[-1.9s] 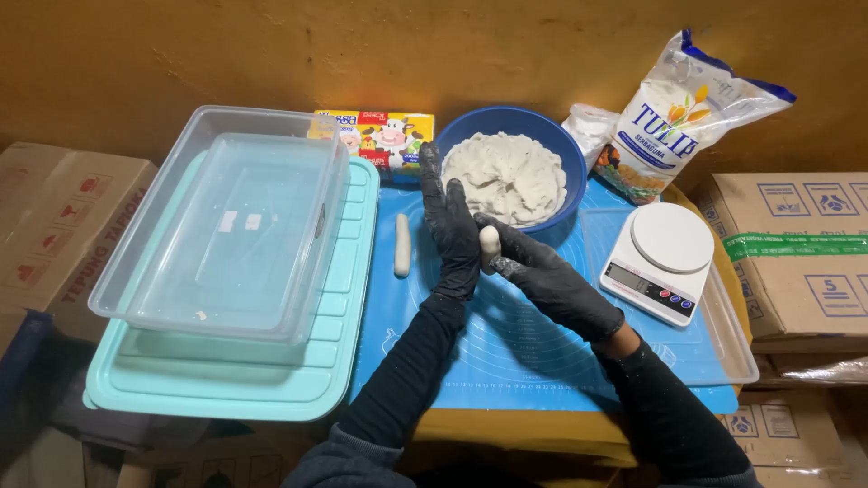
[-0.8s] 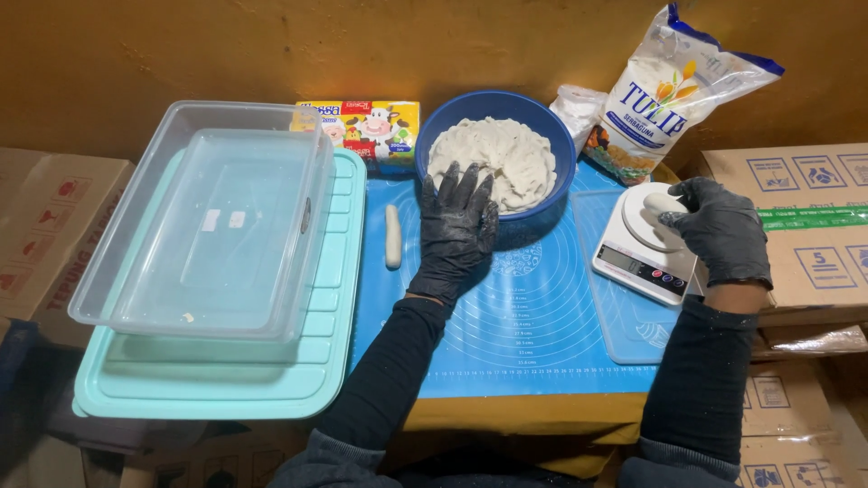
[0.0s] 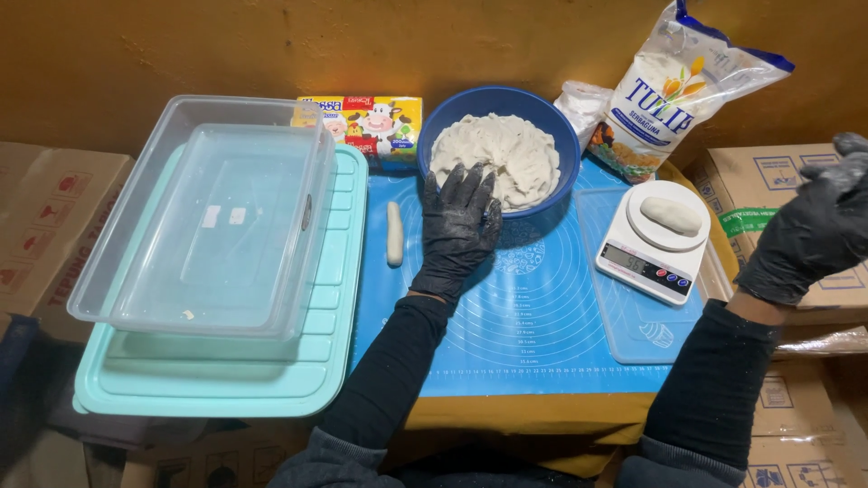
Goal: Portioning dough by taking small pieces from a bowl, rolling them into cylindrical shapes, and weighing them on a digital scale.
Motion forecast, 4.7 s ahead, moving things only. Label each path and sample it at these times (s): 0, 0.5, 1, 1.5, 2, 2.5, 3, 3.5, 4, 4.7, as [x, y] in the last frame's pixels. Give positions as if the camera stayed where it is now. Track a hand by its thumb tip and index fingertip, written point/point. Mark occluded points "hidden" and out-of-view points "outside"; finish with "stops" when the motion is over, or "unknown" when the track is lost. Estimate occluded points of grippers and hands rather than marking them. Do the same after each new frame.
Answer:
white dough log: [670, 216] [670, 216] [670, 216] [666, 212] [595, 162] [470, 216] [510, 259] hidden hidden [510, 287]
left hand: [495, 203]/[493, 175] [494, 202]/[493, 175] [495, 202]/[493, 174] [494, 205]/[492, 175] [484, 187]/[471, 150] [465, 208]/[449, 190] [496, 249]/[501, 221] [510, 327]/[503, 283] [522, 302]/[500, 263] [523, 324]/[502, 286]
right hand: [842, 177]/[836, 150] [844, 194]/[823, 209] [685, 192]/[685, 175] [660, 228]/[669, 199] [579, 172]/[606, 144] [481, 229]/[483, 201] [514, 276]/[508, 240] [515, 319]/[508, 276] [514, 313]/[508, 266] [520, 339]/[514, 299]

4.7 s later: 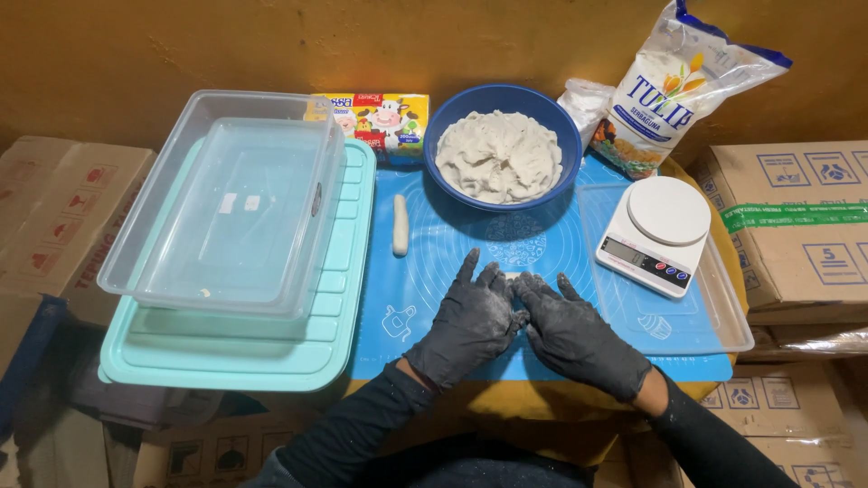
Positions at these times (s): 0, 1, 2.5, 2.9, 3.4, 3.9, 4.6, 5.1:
left hand: [524, 314]/[504, 277] [528, 325]/[505, 283] [486, 305]/[504, 234] [535, 360]/[505, 301] [523, 290]/[504, 231] [521, 360]/[506, 298] [520, 321]/[510, 258] [491, 283]/[472, 233]
right hand: [520, 328]/[515, 289] [511, 340]/[507, 278] [483, 310]/[502, 234] [506, 394]/[505, 308] [481, 300]/[497, 237] [497, 387]/[500, 302] [493, 354]/[500, 267] [539, 265]/[532, 240]

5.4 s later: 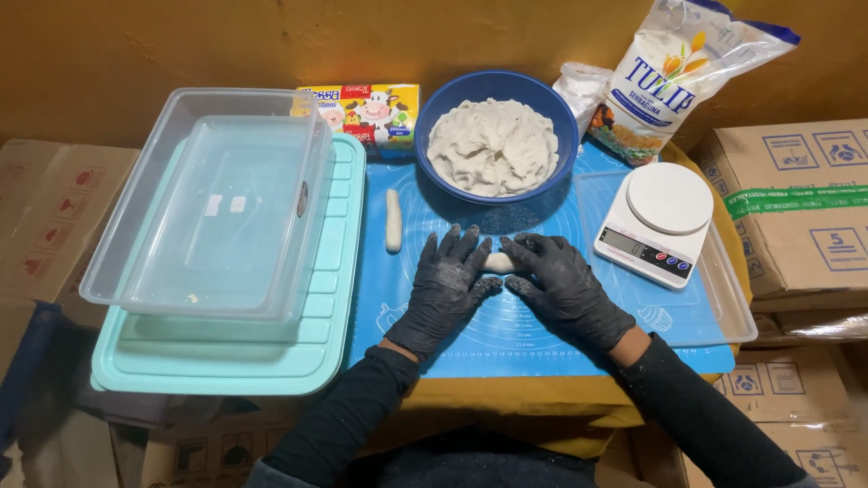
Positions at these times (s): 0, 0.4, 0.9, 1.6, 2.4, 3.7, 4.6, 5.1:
white dough log: [500, 263] [502, 266] [509, 260] [511, 235] hidden [507, 254] [510, 239] [510, 237]
left hand: [496, 284]/[489, 240] [493, 284]/[476, 230] [491, 273]/[485, 252] [498, 250]/[483, 216] [510, 273]/[513, 233] [464, 220]/[471, 207] [503, 248]/[497, 232] [492, 246]/[481, 232]
right hand: [504, 283]/[500, 247] [514, 279]/[520, 236] [525, 275]/[525, 248] [539, 247]/[535, 218] [498, 280]/[513, 233] [458, 323]/[495, 252] [522, 252]/[526, 230] [533, 251]/[533, 225]

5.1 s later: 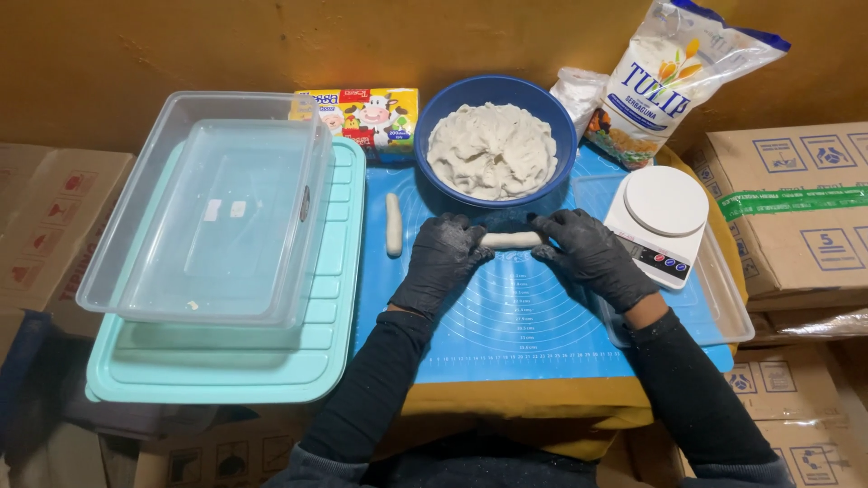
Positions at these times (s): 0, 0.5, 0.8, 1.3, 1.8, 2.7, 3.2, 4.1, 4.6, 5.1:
left hand: [494, 249]/[483, 235] [495, 251]/[487, 224] [497, 251]/[495, 225] [494, 251]/[493, 226] [490, 255]/[493, 228] [474, 227]/[476, 215] [474, 228]/[473, 216] [492, 248]/[486, 232] [492, 239]/[487, 226] [489, 247]/[481, 226]
right hand: [534, 254]/[533, 228] [536, 253]/[536, 218] [532, 253]/[527, 227] [529, 255]/[533, 234] [531, 254]/[521, 224] [519, 253]/[519, 222] [480, 277]/[493, 228] [526, 250]/[531, 231] [530, 242]/[531, 220] [560, 229]/[557, 201]

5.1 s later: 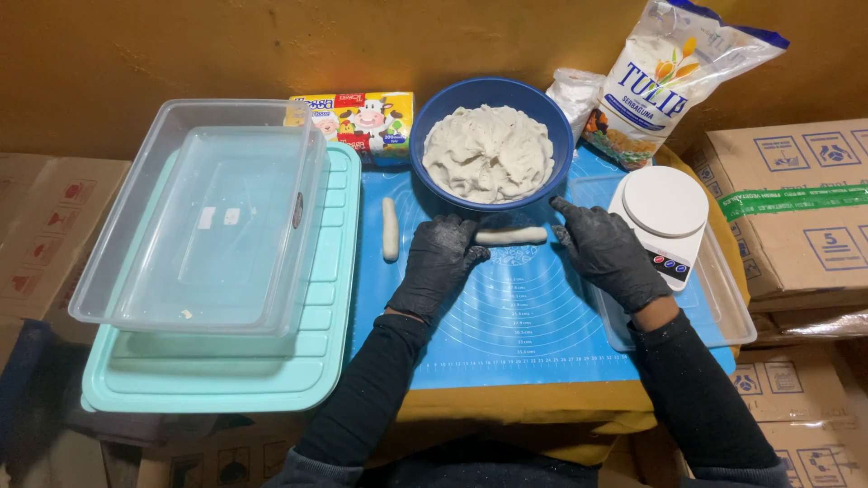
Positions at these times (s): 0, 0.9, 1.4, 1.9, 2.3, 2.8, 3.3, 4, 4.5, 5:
right hand: [559, 232]/[555, 203] [557, 224]/[550, 202] [542, 240]/[543, 217] [553, 222]/[553, 202] [543, 231]/[539, 210] [537, 243]/[538, 226] [536, 235]/[537, 216] [534, 248]/[533, 219] [536, 244]/[531, 226] [545, 242]/[539, 220]

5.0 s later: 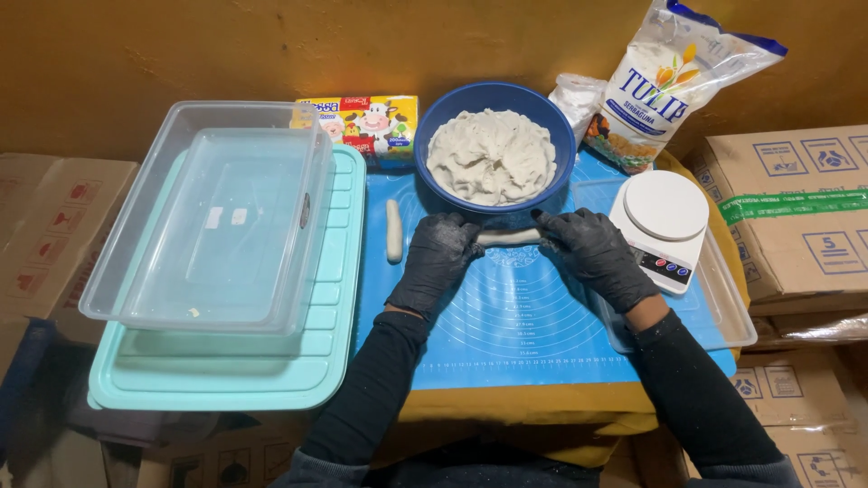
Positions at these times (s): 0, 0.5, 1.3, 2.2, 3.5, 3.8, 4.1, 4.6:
white dough log: [509, 237] [511, 238] [502, 237] [501, 283] [516, 267] [522, 263] [530, 260] [528, 257]
white dough log: [393, 230] [393, 230] [393, 230] [393, 230] [393, 230] [396, 230] [402, 230] [436, 229]
left hand: [483, 248]/[475, 237] [479, 241]/[475, 223] [489, 257]/[486, 233] [482, 301]/[485, 264] [422, 236]/[374, 218] [410, 237]/[384, 217] [411, 232]/[380, 218] [475, 251]/[450, 219]
right hand: [547, 243]/[541, 221] [568, 225]/[562, 201] [495, 270]/[502, 227] [531, 294]/[525, 274] [512, 257]/[506, 247] [523, 250]/[515, 239] [533, 245]/[527, 236] [528, 243]/[522, 235]

